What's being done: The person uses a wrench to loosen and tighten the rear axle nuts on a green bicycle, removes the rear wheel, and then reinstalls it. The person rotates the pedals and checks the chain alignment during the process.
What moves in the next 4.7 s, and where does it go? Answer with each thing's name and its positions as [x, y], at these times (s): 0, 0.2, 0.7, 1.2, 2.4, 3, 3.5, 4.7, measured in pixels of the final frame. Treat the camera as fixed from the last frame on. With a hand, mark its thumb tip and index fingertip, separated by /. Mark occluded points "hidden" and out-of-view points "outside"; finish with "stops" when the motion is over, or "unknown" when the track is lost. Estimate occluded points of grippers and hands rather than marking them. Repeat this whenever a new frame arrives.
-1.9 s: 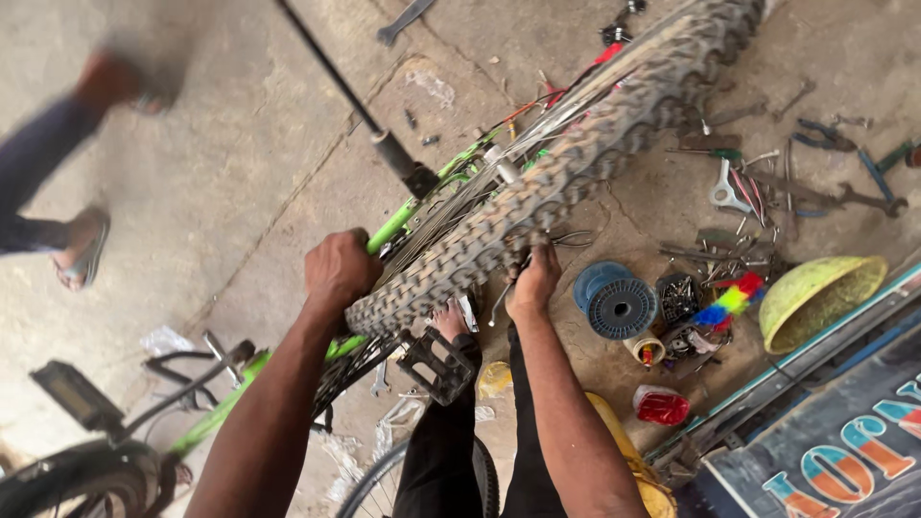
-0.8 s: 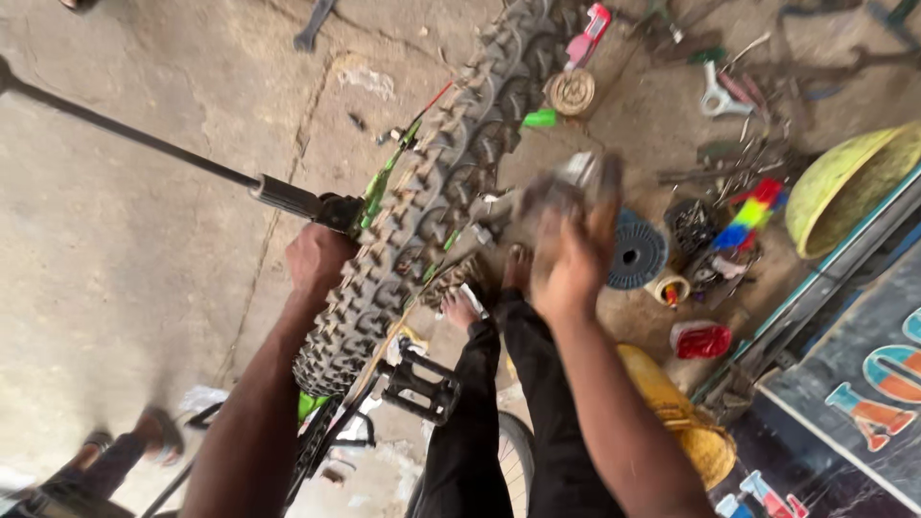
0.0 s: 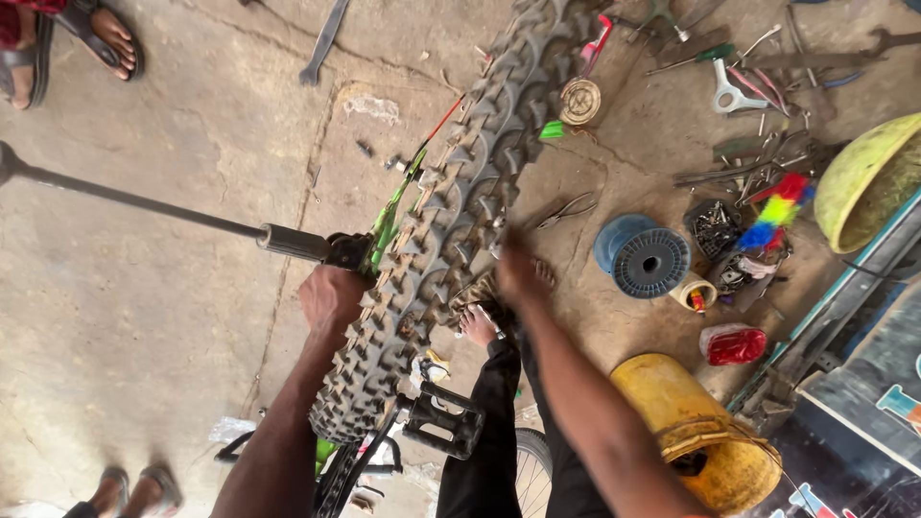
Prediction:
silver ring wrench: [499, 273] [486, 284] [498, 282] hidden [508, 203] [496, 275] [508, 234] hidden
green bicycle: [367, 353] [370, 344] [370, 349] [381, 321] [381, 347] [394, 357] [389, 355] [329, 421]
rear bicycle wheel with knobby tire: [446, 216] [453, 205] [466, 209] [490, 198] [459, 209] [480, 212] [473, 213] [447, 208]
left hand: [359, 275]/[360, 285] [358, 272]/[358, 280] [366, 268]/[368, 251] [371, 263]/[371, 254] [363, 273]/[361, 278] [387, 283]/[380, 291] [384, 276]/[382, 282] [325, 359]/[301, 343]
right hand: [501, 234]/[497, 220] [491, 318]/[487, 293] [483, 324]/[483, 315] [570, 117]/[584, 96] [514, 225]/[518, 217] [509, 262]/[512, 243] [511, 235]/[524, 213] [455, 307]/[463, 296]

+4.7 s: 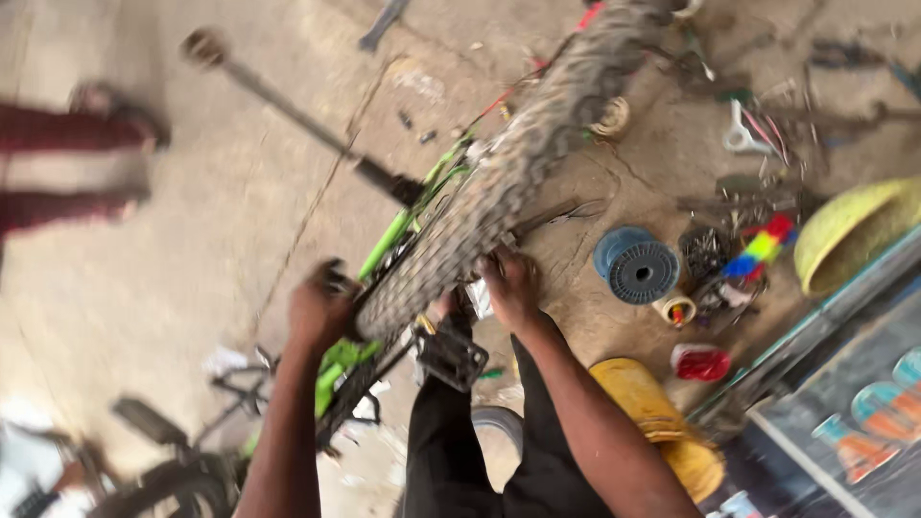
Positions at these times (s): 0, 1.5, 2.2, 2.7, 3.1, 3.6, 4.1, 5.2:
silver ring wrench: hidden [362, 386] [252, 254] [265, 330] [280, 340] [259, 342] [257, 342] [245, 346]
green bicycle: [367, 331] [67, 512] [67, 512] outside outside [93, 499] [88, 487] [83, 511]
rear bicycle wheel with knobby tire: [511, 173] [313, 244] [300, 300] [306, 331] [315, 338] [302, 332] [294, 326] [278, 331]
black bicycle pedal and crank: [450, 355] [375, 393] [379, 404] [351, 417] [354, 410] [336, 408] [346, 391] [323, 403]
left hand: [361, 285]/[340, 268] [364, 407]/[363, 390] [367, 387]/[335, 417] [346, 402]/[313, 424] [355, 395]/[326, 411] [336, 396]/[307, 414] [349, 382]/[332, 397] [334, 388]/[302, 406]
right hand: [483, 266]/[489, 260] [352, 398]/[364, 372] [226, 247]/[238, 239] [265, 371]/[254, 361] [275, 375]/[273, 365] [257, 372]/[247, 361] [253, 366]/[250, 359] [252, 378]/[241, 372]

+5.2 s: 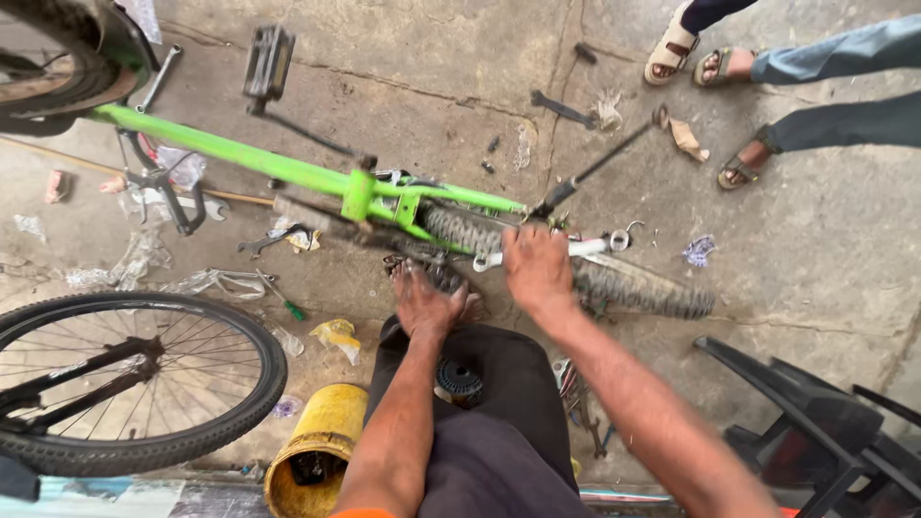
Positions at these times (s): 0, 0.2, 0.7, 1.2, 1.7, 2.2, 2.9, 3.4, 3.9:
silver ring wrench: [558, 250] [560, 254] [564, 242] [602, 299] [606, 291] [597, 282] [601, 276] [566, 369] [509, 302]
green bicycle: [374, 197] [377, 192] [378, 180] [357, 221] [358, 219] [355, 215] [331, 195] [329, 186] [340, 191]
rear bicycle wheel with knobby tire: [568, 262] [567, 262] [532, 248] [542, 288] [545, 281] [548, 278] [504, 256] [515, 258] [523, 249]
black bicycle pedal and crank: [435, 276] [437, 284] [424, 271] [402, 303] [418, 286] [377, 320] [348, 306] stops
left hand: [468, 284]/[411, 257] [466, 285]/[416, 266] [455, 284]/[405, 254] [429, 263]/[428, 266] [440, 295]/[400, 274] [387, 316]/[359, 300] [367, 241]/[345, 194] [373, 246]/[359, 207] [385, 244]/[379, 194]
right hand: [515, 255]/[515, 244] [522, 263]/[521, 249] [524, 257]/[524, 237] [576, 279]/[574, 275] [586, 269]/[590, 263] [577, 261]/[582, 254] [584, 253]/[592, 246] [534, 361]/[532, 349] [509, 310]/[514, 300]

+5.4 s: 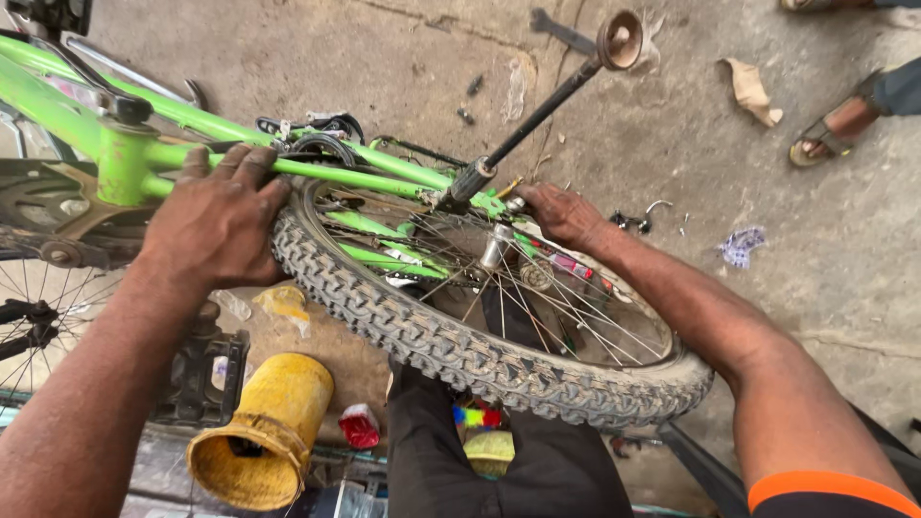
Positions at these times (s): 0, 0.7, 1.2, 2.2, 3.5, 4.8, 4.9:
silver ring wrench: [521, 203] [521, 209] [529, 211] [517, 206] [537, 206] [530, 223] [529, 219]
green bicycle: [245, 165] [220, 180] [232, 174] [208, 173] [222, 173] [209, 187] [208, 184]
rear bicycle wheel with knobby tire: [489, 295] [489, 291] [492, 294] [483, 285] [489, 292] [481, 314] [487, 314]
left hand: [279, 251]/[287, 180] [285, 252]/[290, 190] [284, 245]/[290, 186] [279, 251]/[289, 185] [281, 245]/[297, 187] [287, 259]/[304, 192] [285, 249]/[294, 184]
right hand: [530, 215]/[519, 201] [536, 207]/[527, 202] [554, 213]/[551, 207] [520, 204]/[518, 203] [542, 209]/[562, 224] [536, 234]/[538, 226] [542, 224]/[534, 215]

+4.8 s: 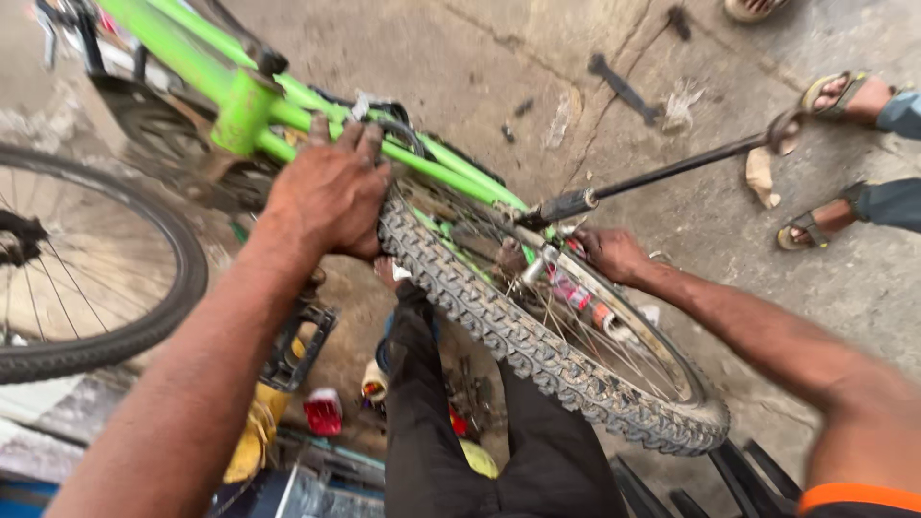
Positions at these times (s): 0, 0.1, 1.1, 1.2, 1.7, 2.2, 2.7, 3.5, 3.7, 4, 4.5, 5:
silver ring wrench: [573, 235] [572, 231] [570, 223] [572, 221] [576, 215] [795, 393] [494, 306] hidden hidden hidden hidden [606, 307]
green bicycle: [309, 144] [312, 142] [319, 121] [315, 123] [313, 98] [334, 110] [348, 127] [340, 133] [343, 128] [344, 118] [335, 115] [340, 112]
rear bicycle wheel with knobby tire: [547, 309] [555, 309] [531, 296] [537, 297] [537, 293] [548, 279] [585, 254] [594, 257] [596, 255] [596, 256] [601, 254] [601, 243]
left hand: [369, 226]/[392, 164] [369, 216]/[386, 156] [371, 208]/[392, 138] [368, 210]/[388, 139] [379, 210]/[398, 141] [401, 189]/[412, 126] [453, 225]/[438, 138] [452, 225]/[437, 156] [452, 224]/[444, 157] [449, 217]/[444, 156] [453, 211]/[437, 150] [454, 209]/[439, 141]
right hand: [578, 247]/[579, 239] [585, 237]/[576, 228] [580, 226]/[581, 225] [581, 222]/[582, 225] [573, 230]/[581, 240] [740, 347]/[741, 339] [510, 286]/[511, 285] [467, 227]/[476, 224] [460, 224]/[468, 223] [443, 214]/[449, 215] [572, 278]/[579, 278] [617, 325]/[631, 313]

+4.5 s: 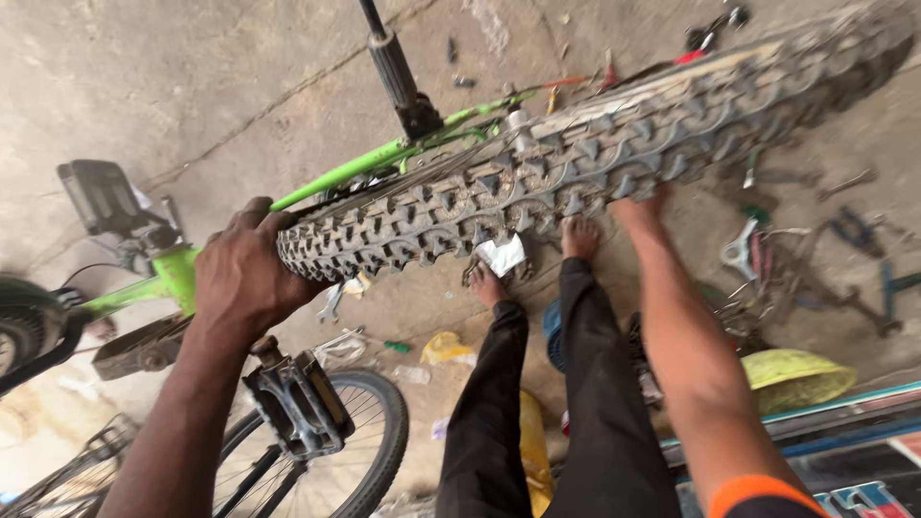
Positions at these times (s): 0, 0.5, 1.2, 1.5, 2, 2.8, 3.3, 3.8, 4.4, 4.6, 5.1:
silver ring wrench: hidden [626, 215] [466, 257] [472, 265] [479, 256] [462, 257] hidden hidden [630, 227] [609, 230] hidden
green bicycle: [252, 259] [257, 253] [249, 253] [227, 267] [227, 267] [243, 256] [269, 251] [274, 252] [270, 255] [275, 260] [278, 263]
rear bicycle wheel with knobby tire: [583, 165] [576, 156] [553, 153] [573, 170] [573, 170] [571, 162] [586, 179] [595, 171] [576, 171] [574, 171] [598, 167]
black bicycle pedal and crank: [298, 406] [298, 406] [298, 406] [298, 406] [196, 462] [124, 461] stops
left hand: [340, 264]/[297, 225] [348, 260]/[298, 216] [345, 273]/[297, 214] [230, 348]/[150, 299] [167, 505]/[118, 487] [345, 286]/[262, 220] [362, 260]/[304, 212] [361, 262]/[313, 217] stops
right hand: [623, 203]/[631, 197] [659, 223]/[659, 198] [428, 293]/[422, 304] [457, 269]/[446, 271] [453, 265]/[441, 267] [439, 258]/[431, 275] [410, 260]/[406, 269] [520, 246]/[527, 246] [645, 229]/[644, 215] [622, 237]/[628, 221] [618, 209]/[622, 205]

